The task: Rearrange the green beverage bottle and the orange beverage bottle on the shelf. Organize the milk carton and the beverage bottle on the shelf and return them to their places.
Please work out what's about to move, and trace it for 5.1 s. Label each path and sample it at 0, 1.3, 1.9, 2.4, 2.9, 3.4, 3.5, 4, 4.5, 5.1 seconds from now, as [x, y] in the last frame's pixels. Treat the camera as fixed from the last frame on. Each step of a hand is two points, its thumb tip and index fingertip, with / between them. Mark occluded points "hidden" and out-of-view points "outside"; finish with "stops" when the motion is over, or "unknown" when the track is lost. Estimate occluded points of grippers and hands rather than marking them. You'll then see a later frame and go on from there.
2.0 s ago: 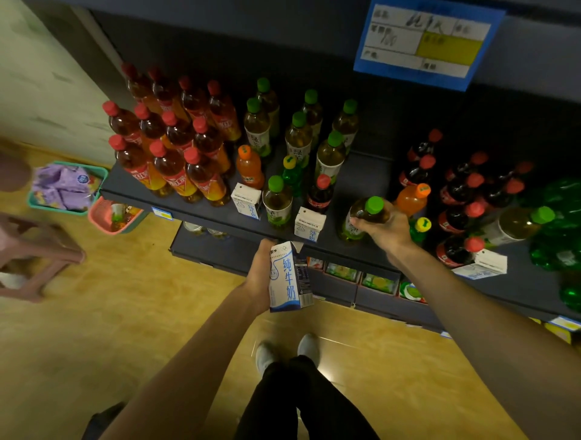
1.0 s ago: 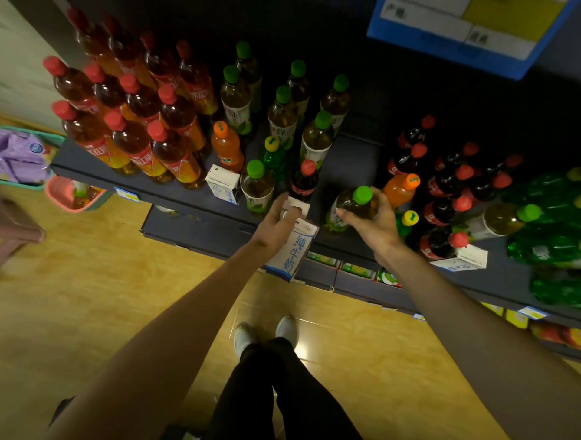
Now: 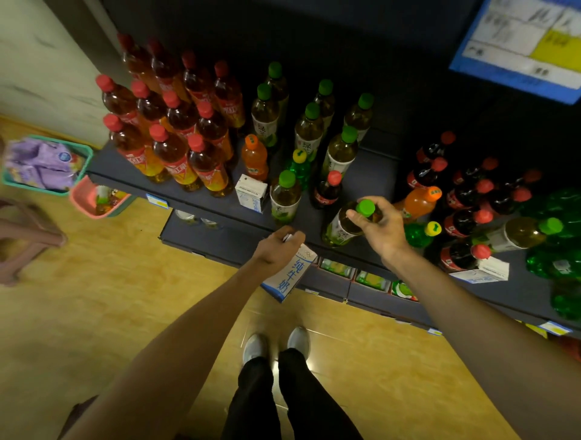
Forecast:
green-capped tea bottle: [350, 222] [325, 213] [325, 213] [325, 213] [325, 213] [325, 213] [325, 213] hidden hidden hidden
white and blue milk carton: [289, 273] [277, 309] [264, 283] [354, 329] [519, 402] outside outside outside outside outside
white and blue milk carton: [290, 239] [323, 311] [350, 298] [461, 417] outside outside outside outside outside outside
left hand: [298, 234]/[298, 239] [291, 254]/[311, 274] [257, 234]/[282, 270] [379, 288]/[375, 311] [546, 362]/[558, 416] outside outside outside outside outside
right hand: [348, 212]/[357, 202] [322, 266]/[306, 283] [389, 253]/[334, 255] [502, 366]/[427, 347] outside outside outside outside outside outside

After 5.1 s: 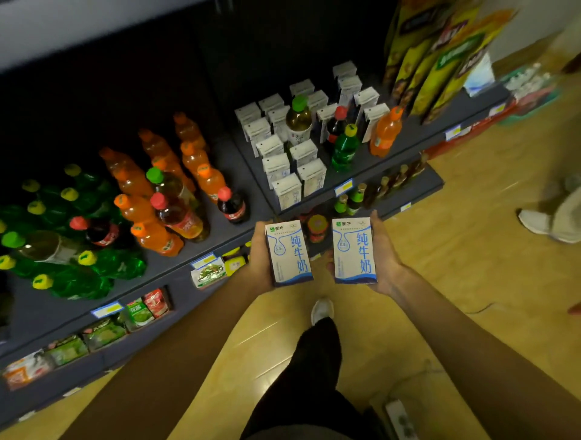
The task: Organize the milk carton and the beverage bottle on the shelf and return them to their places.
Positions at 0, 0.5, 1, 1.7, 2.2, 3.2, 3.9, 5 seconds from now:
white and blue milk carton: [289, 252] [343, 203] [382, 191] [400, 170] [404, 179] [403, 178] [412, 154] [400, 154]
white and blue milk carton: [353, 250] [423, 169] [467, 121] [448, 99] [436, 106] [463, 83] [463, 83] [420, 112]
orange soda bottle: [386, 132] [386, 132] [386, 132] [386, 132] [386, 132] [386, 129] [445, 111] [434, 132]
left hand: [276, 223]/[301, 237] [327, 174]/[350, 186] [361, 172]/[383, 178] [377, 149]/[396, 156] [380, 158]/[402, 163] [378, 156]/[400, 161] [389, 134]/[412, 140] [377, 136]/[399, 141]
right hand: [376, 211]/[336, 232] [422, 150]/[384, 177] [428, 127]/[416, 149] [426, 126]/[425, 114] [417, 131]/[413, 119] [385, 141]/[396, 117] [443, 89]/[451, 82] [419, 111]/[418, 114]

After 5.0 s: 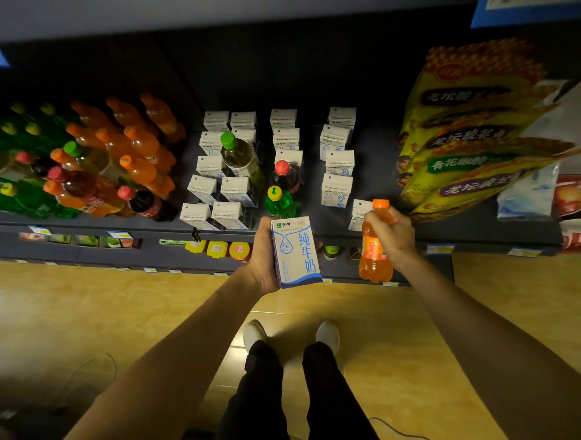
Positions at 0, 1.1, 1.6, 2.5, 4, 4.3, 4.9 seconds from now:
white and blue milk carton: [296, 251] [282, 246] [218, 263] [38, 315] outside outside [26, 256]
white and blue milk carton: [360, 215] [333, 211] stops
orange soda bottle: [377, 243] [361, 236] [288, 234] [109, 264] [74, 248] [61, 266] [93, 222]
left hand: [278, 218]/[310, 234] [263, 211]/[296, 226] [195, 227]/[231, 241] [2, 287]/[58, 285] outside/[4, 232] outside/[1, 243] [27, 223]/[42, 246]
right hand: [365, 212]/[368, 214] [358, 193]/[372, 204] [261, 189]/[259, 208] [68, 222]/[89, 237] [61, 204]/[65, 224] [64, 223]/[52, 241] [91, 199]/[98, 198]

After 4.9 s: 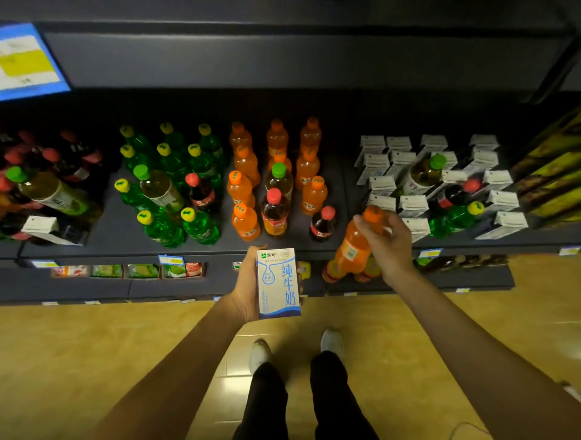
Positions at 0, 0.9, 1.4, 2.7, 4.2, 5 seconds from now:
white and blue milk carton: [278, 282] [279, 272] [274, 282] [303, 258] [265, 275] [80, 379]
orange soda bottle: [358, 241] [346, 222] hidden [317, 217] stops
red-capped cola bottle: [322, 224] [322, 224] [322, 224] [368, 240] [338, 249] [197, 302]
left hand: [270, 248]/[297, 270] [265, 240]/[294, 255] [261, 249]/[292, 266] [289, 226]/[322, 242] [248, 245]/[281, 251] [47, 346]/[95, 347]
right hand: [356, 219]/[365, 217] [340, 221]/[348, 207] [318, 222]/[325, 205] [355, 204]/[356, 214] [319, 208]/[323, 221] [153, 267]/[157, 280]

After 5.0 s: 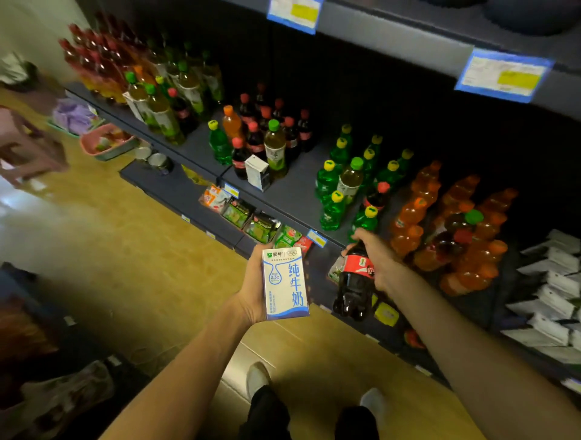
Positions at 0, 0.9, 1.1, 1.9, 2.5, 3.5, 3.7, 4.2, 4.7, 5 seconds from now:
white and blue milk carton: [285, 282] [181, 195] [188, 177] [186, 158] [188, 123] [167, 127] [152, 127] [143, 128] [149, 115] [159, 111]
red-capped cola bottle: [356, 282] [253, 194] [256, 181] [242, 171] [222, 170] [217, 132] [214, 129] [219, 143] stops
green soda bottle with yellow cap: [220, 142] [220, 142] [220, 142] [220, 142] hidden [193, 138] [178, 138] [173, 138] [181, 128] [202, 138]
left hand: [279, 247]/[303, 267] [171, 168]/[195, 184] [181, 152]/[203, 168] [186, 137]/[200, 151] [184, 99]/[205, 118] [168, 106]/[187, 122] [154, 107]/[172, 120] [147, 106]/[166, 122] [162, 97]/[159, 106] [174, 92]/[167, 104]
right hand: [349, 236]/[348, 247] [241, 158]/[239, 168] [244, 144]/[240, 157] [237, 133]/[237, 144] [222, 125]/[234, 146] [214, 106]/[217, 116] [204, 112]/[215, 116] [207, 137]/[217, 133] [189, 101]/[189, 112] [210, 117]/[203, 133]

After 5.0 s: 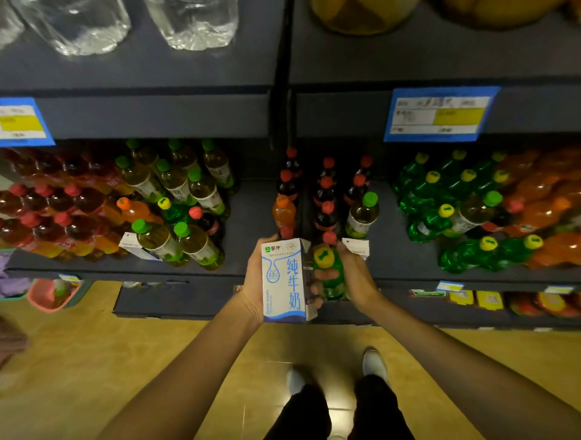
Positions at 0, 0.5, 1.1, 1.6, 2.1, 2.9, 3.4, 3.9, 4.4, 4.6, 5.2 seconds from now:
white and blue milk carton: [285, 280] [323, 282] [438, 296] [439, 300] [425, 303] [425, 313] [457, 303] [441, 303] [450, 282] [448, 281] [449, 268]
green soda bottle with yellow cap: [329, 270] [411, 276] [525, 273] [492, 250] [437, 249] [437, 251] [472, 249] [472, 249] [472, 249] [472, 249] hidden
white and blue milk carton: [356, 249] [356, 249] [356, 249] [356, 249] [356, 249] [356, 249] [356, 249] [356, 249] [364, 254] [355, 255] [379, 263]
left hand: [280, 239]/[299, 267] [321, 245]/[336, 264] [425, 262]/[452, 273] [416, 266]/[450, 275] [402, 269]/[435, 285] [410, 278]/[440, 293] [443, 270]/[467, 280] [406, 269]/[406, 284] [362, 259]/[365, 236] [355, 254]/[361, 233] [391, 260]/[384, 250]
right hand: [328, 241]/[316, 260] [435, 242]/[395, 261] [543, 227]/[496, 269] [489, 250]/[484, 233] [439, 268]/[437, 237] [438, 263]/[439, 232] [456, 252]/[439, 268] [447, 266]/[418, 280] [454, 245]/[430, 260] [453, 248]/[428, 259] [454, 234]/[425, 245]

